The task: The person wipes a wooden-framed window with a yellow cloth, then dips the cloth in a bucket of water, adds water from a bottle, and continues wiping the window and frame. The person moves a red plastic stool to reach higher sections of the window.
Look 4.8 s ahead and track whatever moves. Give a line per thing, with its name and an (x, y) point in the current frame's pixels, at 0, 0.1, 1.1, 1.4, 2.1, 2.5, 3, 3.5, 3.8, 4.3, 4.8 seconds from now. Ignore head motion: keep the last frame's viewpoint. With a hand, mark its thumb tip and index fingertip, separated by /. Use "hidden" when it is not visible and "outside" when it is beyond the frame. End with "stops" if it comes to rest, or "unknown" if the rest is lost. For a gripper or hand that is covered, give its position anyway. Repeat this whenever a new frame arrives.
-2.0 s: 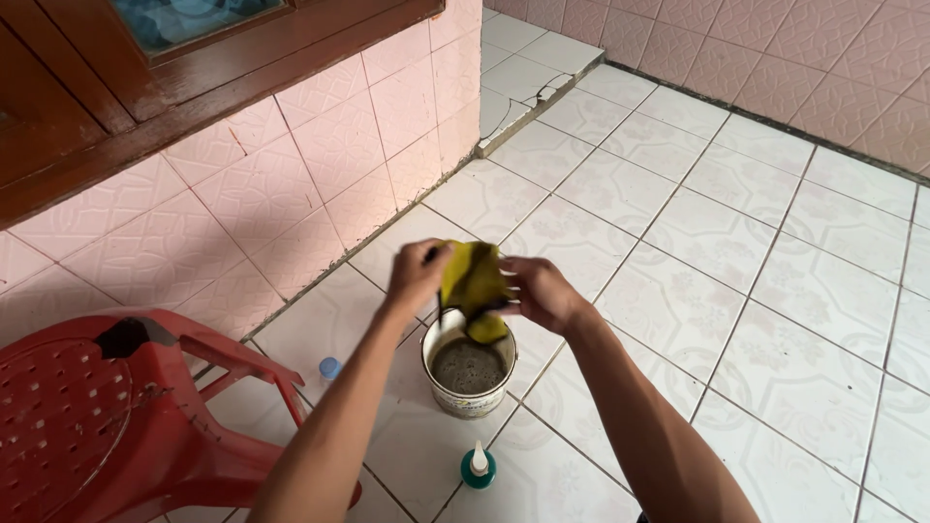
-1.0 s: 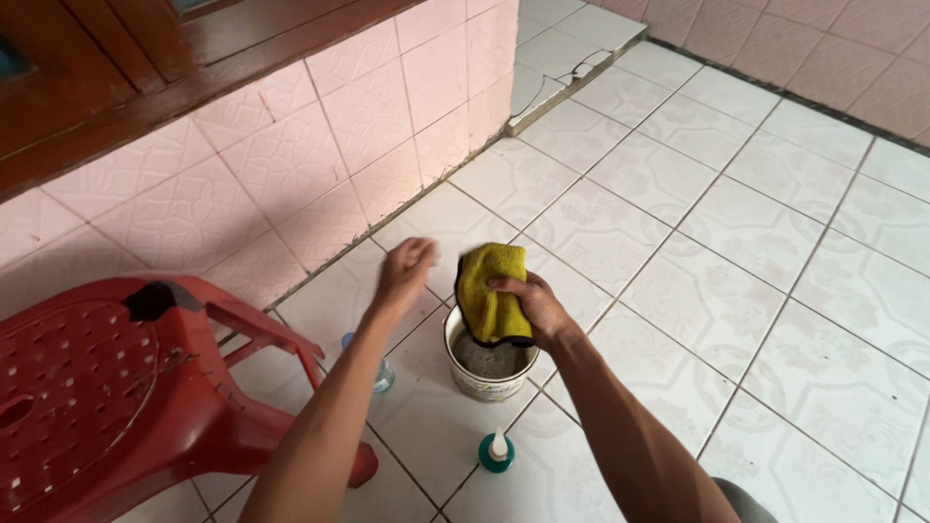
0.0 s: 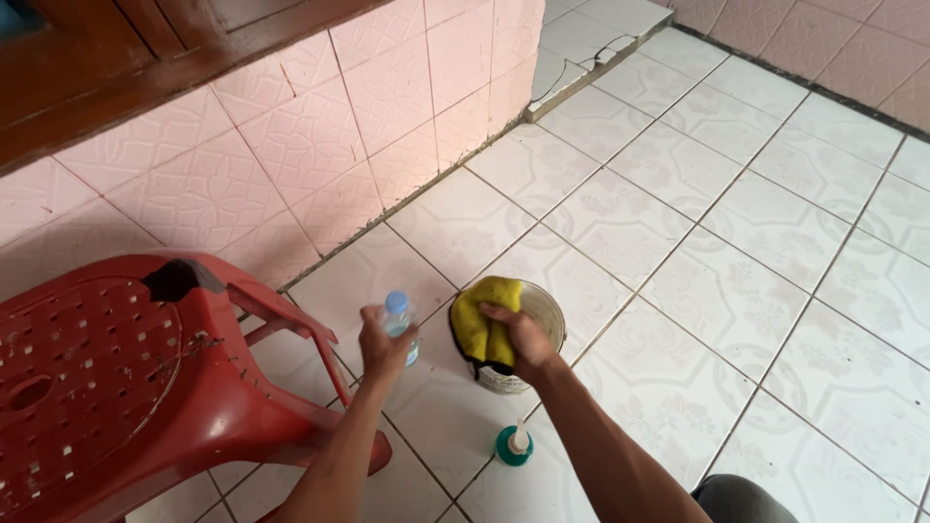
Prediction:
yellow cloth with black trim: (484, 321) (501, 314) (537, 287) (540, 281) (546, 276) (551, 273) (558, 262) (553, 266) (540, 271) (528, 292) (532, 303)
clear plastic bottle with blue cap: (401, 330) (416, 299) (480, 172) (500, 160) (529, 144) (531, 149) (511, 154) (510, 169) (494, 205) (459, 278) (466, 291)
left hand: (416, 326)/(383, 309) (432, 309)/(403, 284) (481, 215)/(513, 183) (499, 206)/(533, 186) (532, 192)/(562, 174) (535, 197)/(562, 180) (519, 199)/(546, 183) (516, 216)/(548, 184) (511, 217)/(507, 176) (468, 276)/(446, 255) (477, 290)/(455, 272)
right hand: (472, 307)/(474, 304) (496, 300)/(491, 298) (568, 255)/(534, 265) (568, 245)/(535, 257) (576, 237)/(541, 250) (604, 232)/(551, 246) (611, 229)/(553, 233) (603, 225)/(544, 234) (565, 232)/(533, 246) (533, 265)/(521, 283) (543, 265)/(537, 291)

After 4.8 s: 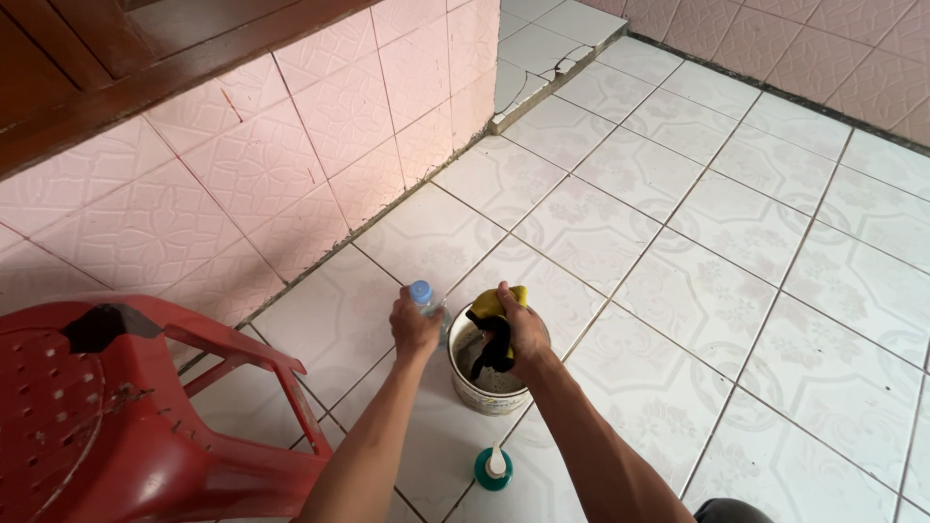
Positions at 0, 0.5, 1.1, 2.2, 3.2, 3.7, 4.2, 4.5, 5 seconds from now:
yellow cloth with black trim: (493, 323) (517, 331) (445, 309) (133, 356) (342, 190) (359, 200) (378, 206) (388, 205) (439, 188)
clear plastic bottle with blue cap: (427, 314) (470, 334) (433, 365) stops
red plastic stool: (109, 418) (109, 418) (109, 418) (48, 499) (273, 317) (287, 330) (309, 334) (314, 332) (367, 303)
left hand: (440, 311)/(417, 295) (480, 332)/(463, 316) (414, 301)/(409, 271) outside (104, 295)/(42, 330) (112, 312)/(53, 347) (142, 322)/(109, 345) (147, 316)/(109, 340) (212, 277)/(165, 307)
right hand: (500, 284)/(498, 309) (502, 293)/(510, 315) (427, 280)/(442, 291) (29, 388)/(87, 362) (290, 202)/(323, 199) (310, 211)/(343, 211) (327, 215)/(361, 214) (340, 213)/(371, 213) (392, 197)/(421, 197)

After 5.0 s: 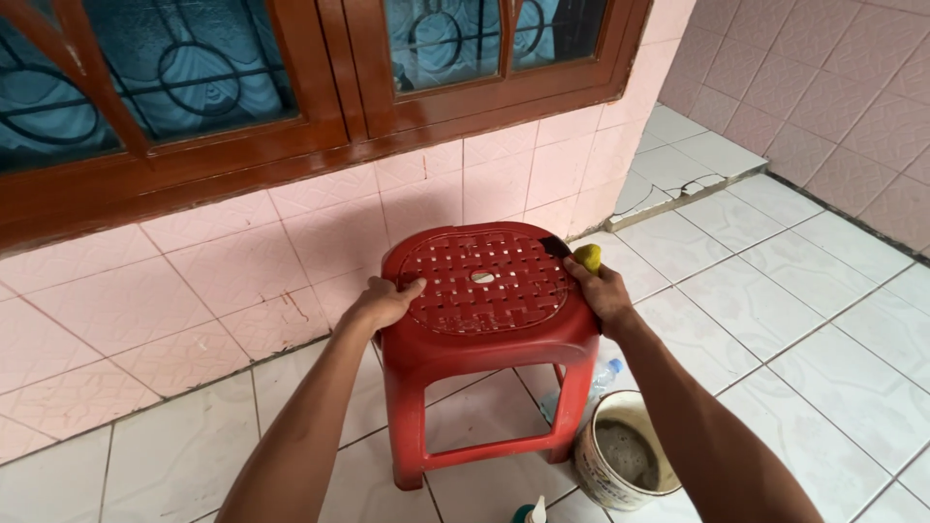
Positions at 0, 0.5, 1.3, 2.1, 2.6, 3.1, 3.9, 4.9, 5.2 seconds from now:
yellow cloth with black trim: (587, 259) (611, 253) (621, 322) (583, 422) (583, 435) (589, 421) (658, 405) (682, 408) (639, 372)
clear plastic bottle with blue cap: (589, 386) (589, 386) (589, 386) (611, 372) (626, 380) (653, 380) (684, 385) (711, 387) (706, 389)
red plastic stool: (487, 334) (508, 324) (488, 312) (521, 311) stops
left hand: (426, 274)/(376, 285) (448, 265)/(402, 274) (438, 247)/(399, 257) (545, 261)/(534, 236) (618, 317)/(600, 290) (576, 321)/(578, 293) (585, 309)/(589, 290) (592, 301)/(587, 280) (555, 246)/(576, 220)
right hand: (554, 255)/(567, 262) (577, 248)/(590, 258) (624, 289)/(623, 312) (586, 372)/(604, 380) (580, 384)/(613, 397) (591, 372)/(609, 397) (639, 385)/(668, 387) (669, 390)/(686, 399) (643, 337)/(638, 344)

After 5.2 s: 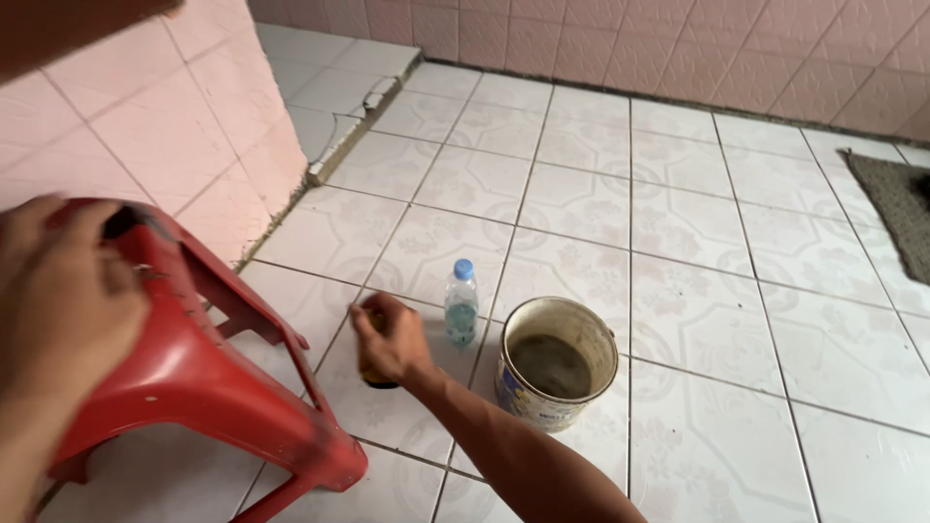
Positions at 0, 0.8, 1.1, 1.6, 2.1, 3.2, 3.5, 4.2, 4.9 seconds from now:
yellow cloth with black trim: (378, 349) (264, 348) (326, 310) (259, 178) hidden hidden hidden hidden hidden
red plastic stool: (167, 363) (71, 383) (139, 373) (105, 400) hidden hidden hidden hidden hidden
left hand: (102, 273)/(115, 212) outside outside outside unknown
right hand: (353, 307)/(360, 314) (133, 262)/(200, 297) (219, 231)/(260, 253) (134, 132)/(214, 104) unknown

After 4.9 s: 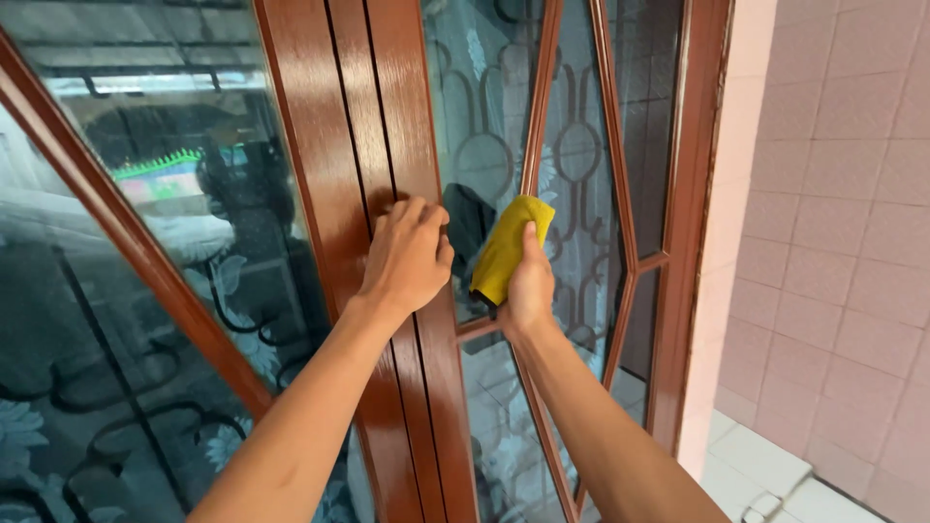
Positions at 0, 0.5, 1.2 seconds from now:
yellow cloth with black trim: (509, 250) (482, 251) (387, 400)
left hand: (444, 239)/(446, 225) (443, 241)/(446, 231) (356, 376)/(361, 387)
right hand: (525, 217)/(514, 228) (501, 248)/(484, 228) (395, 401)/(374, 382)

